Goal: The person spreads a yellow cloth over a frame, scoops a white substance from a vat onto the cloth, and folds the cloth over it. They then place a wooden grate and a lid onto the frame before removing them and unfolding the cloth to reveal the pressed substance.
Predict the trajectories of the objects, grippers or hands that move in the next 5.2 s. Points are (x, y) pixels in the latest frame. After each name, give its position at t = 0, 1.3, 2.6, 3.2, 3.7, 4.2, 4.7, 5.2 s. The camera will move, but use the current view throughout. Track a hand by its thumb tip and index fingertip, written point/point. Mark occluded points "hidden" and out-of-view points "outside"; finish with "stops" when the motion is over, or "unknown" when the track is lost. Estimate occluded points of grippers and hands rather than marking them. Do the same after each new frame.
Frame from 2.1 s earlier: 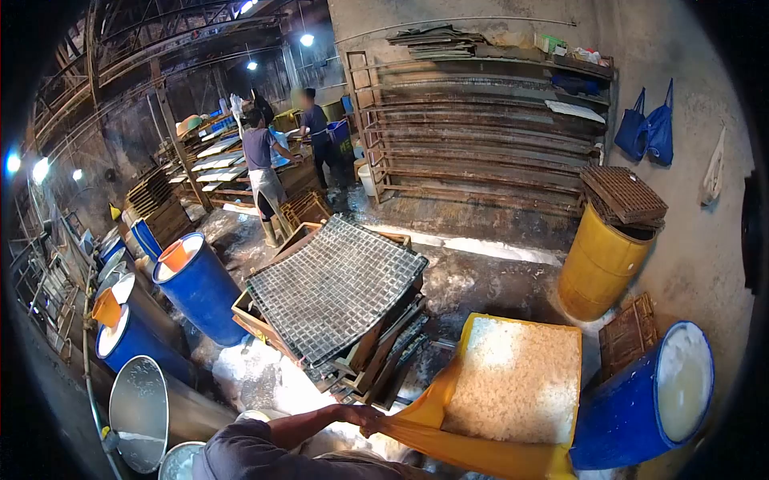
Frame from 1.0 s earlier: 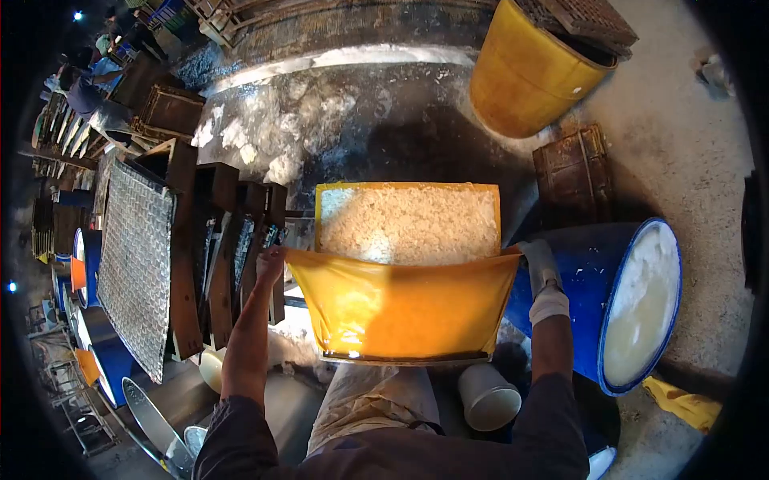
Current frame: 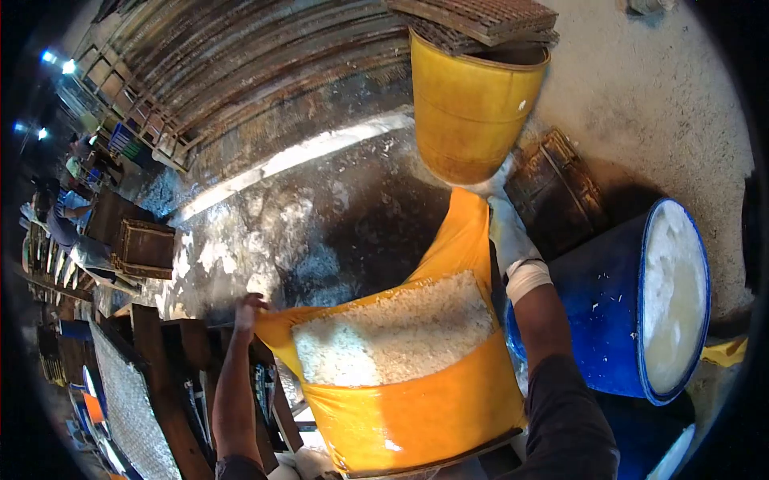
yellow cloth: (415, 406) (392, 427) (379, 457) stops
square grid mat: (130, 408) (130, 408) (130, 408) (136, 413) (172, 437) (231, 447) (403, 381) (411, 366)
left hand: (258, 298)/(265, 294) (287, 428)/(283, 420) (305, 466)/(301, 456) outside outside outside (326, 466)/(327, 462) (337, 449)/(331, 442)
right hand: (475, 210)/(470, 213) (415, 428)/(413, 428) (557, 403)/(551, 404) (377, 440)/(379, 432) outside outside (492, 416)/(493, 409) (496, 396)/(496, 390)

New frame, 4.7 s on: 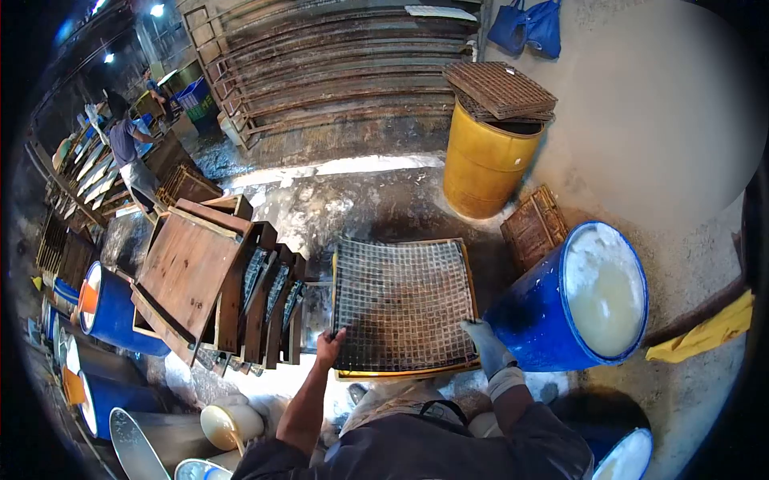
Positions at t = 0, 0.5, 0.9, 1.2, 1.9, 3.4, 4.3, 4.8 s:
yellow cloth: (402, 374) (402, 374) (402, 374) (331, 314) (314, 296) (482, 302) (400, 306) (400, 306)
square grid mat: (402, 305) (406, 307) (399, 259) stops
left hand: (341, 329)/(341, 330) (343, 339)/(339, 337) (324, 351)/(323, 358) (322, 347)/(327, 346) (337, 328)/(335, 321) (495, 265)/(499, 256) (254, 376)/(258, 375) (213, 378)/(221, 380)
right hand: (459, 320)/(460, 320) (464, 318)/(464, 316) (476, 346)/(477, 345) (484, 377)/(485, 374) (467, 369)/(467, 374) (509, 333)/(508, 334) (427, 362)/(431, 357) (404, 357)/(407, 355)

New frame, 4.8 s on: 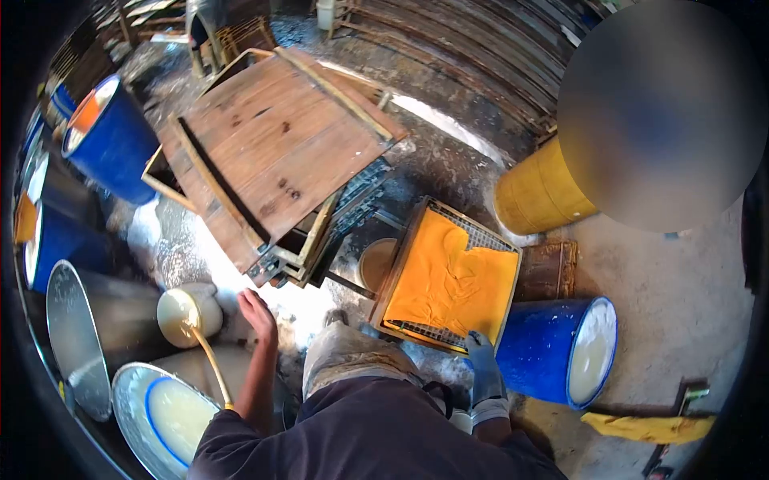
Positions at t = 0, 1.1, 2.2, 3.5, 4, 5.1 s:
wooden lid board: (276, 150) (276, 150) (276, 150) (277, 134) (274, 140) (373, 237)
wooden mold frame: (447, 278) (440, 283) (462, 277) (463, 288) stops
left hand: (247, 287)/(256, 293) (372, 302)/(371, 311) (388, 288)/(379, 292) (233, 233)/(236, 248) (250, 251)/(256, 258) (277, 299)/(267, 286)
right hand: (467, 334)/(467, 333) (502, 335)/(497, 337) (546, 256)/(537, 252) (428, 271)/(424, 266) (341, 252)/(333, 252) (454, 304)/(452, 296)

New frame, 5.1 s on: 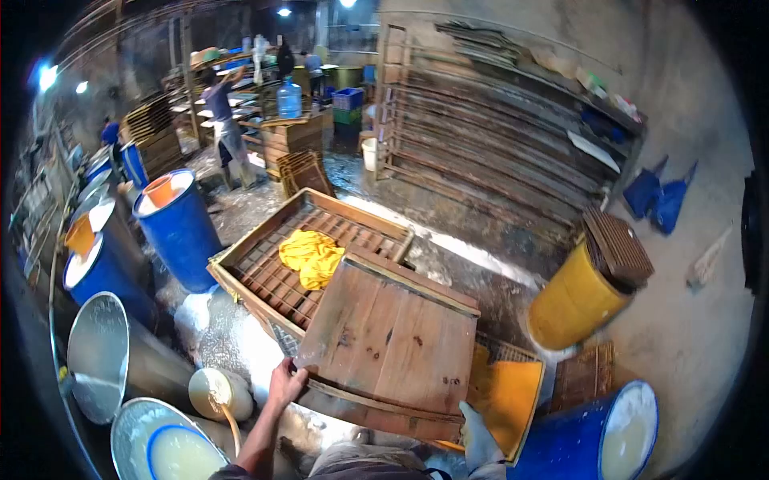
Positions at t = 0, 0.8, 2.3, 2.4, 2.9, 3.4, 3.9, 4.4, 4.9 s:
wooden lid board: (390, 342) (489, 394) (481, 380) (481, 380) (481, 380) (481, 380) (481, 380) (481, 380) hidden
wooden mold frame with wire grid: (300, 258) (300, 258) (320, 268) (323, 269) (322, 267) (351, 319) (342, 325) (344, 342) (352, 351)
yellow cloth: (310, 257) (310, 257) (316, 258) (316, 259) (314, 259) (339, 311) (341, 315) (345, 322) (354, 329)
left hand: (306, 368)/(301, 361) (427, 394)/(425, 397) (259, 292)/(238, 283) (260, 291)/(244, 283) (263, 295)/(243, 291) (252, 303)/(235, 290) (272, 288)/(267, 283) (267, 280)/(256, 278) (290, 271)/(282, 268)
right hand: (462, 400)/(461, 395) (537, 424)/(534, 429) (422, 387)/(424, 380) (390, 363)/(395, 355) (340, 328)/(343, 329) (410, 363)/(418, 350) (419, 339)/(426, 330) (433, 362)/(442, 351) (431, 376)/(451, 373)

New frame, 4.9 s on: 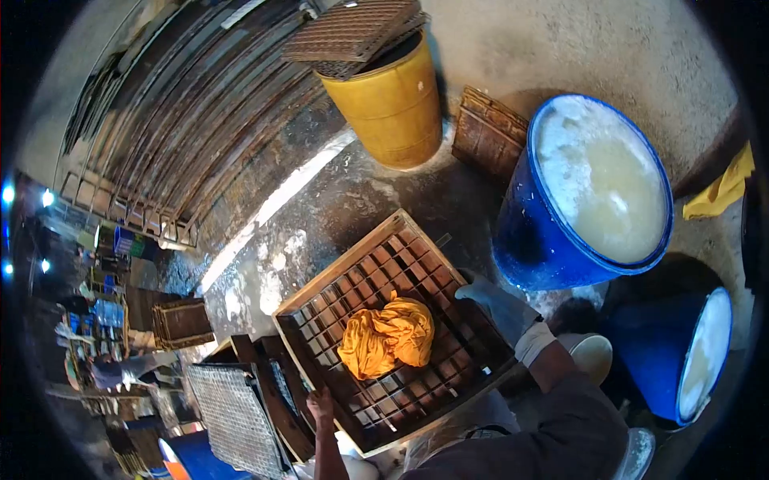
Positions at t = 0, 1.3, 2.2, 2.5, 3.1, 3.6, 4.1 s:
wooden mold frame with wire grid: (390, 334) (406, 330) (393, 335) (394, 334) (389, 331) (407, 346) (375, 342)
yellow cloth: (387, 336) (391, 333) (387, 333) (387, 333) (387, 333) (389, 329) (384, 362)
left hand: (327, 386)/(322, 392) (306, 359)/(325, 357) (356, 415)/(351, 412) (356, 416)/(351, 412) (357, 412)/(346, 404) (385, 358)/(369, 339) (345, 403)/(349, 392)
right hand: (457, 290)/(454, 271) (498, 290)/(491, 287) (555, 398)/(552, 396) (560, 394)/(552, 393) (555, 350)/(555, 345) (482, 326)/(496, 297) (416, 339)/(412, 323)

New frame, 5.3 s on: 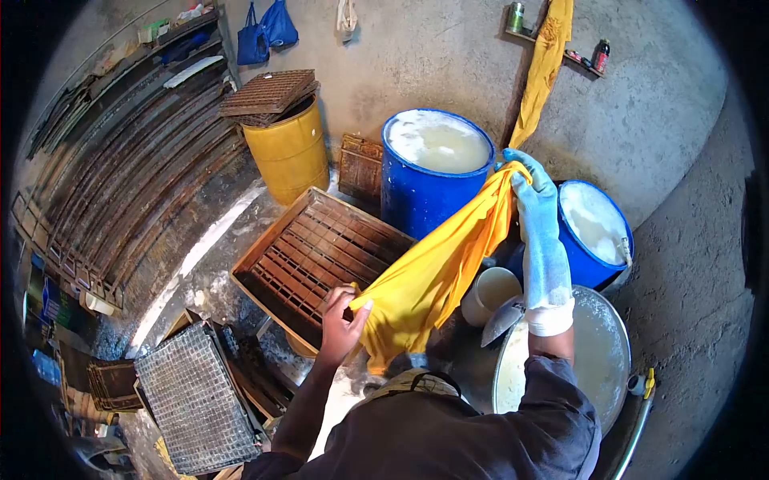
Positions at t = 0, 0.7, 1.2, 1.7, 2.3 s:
yellow cloth: (433, 270) (441, 282) (440, 298) (388, 286) (465, 237)
left hand: (367, 300)/(361, 294) (429, 246)/(437, 233) (473, 251)/(475, 244) (335, 254)/(328, 237) (319, 345)/(319, 336)
right hand: (513, 172)/(508, 152) (492, 238)/(479, 215) (450, 266)/(451, 232) (493, 241)/(492, 223) (598, 40)/(589, 7)

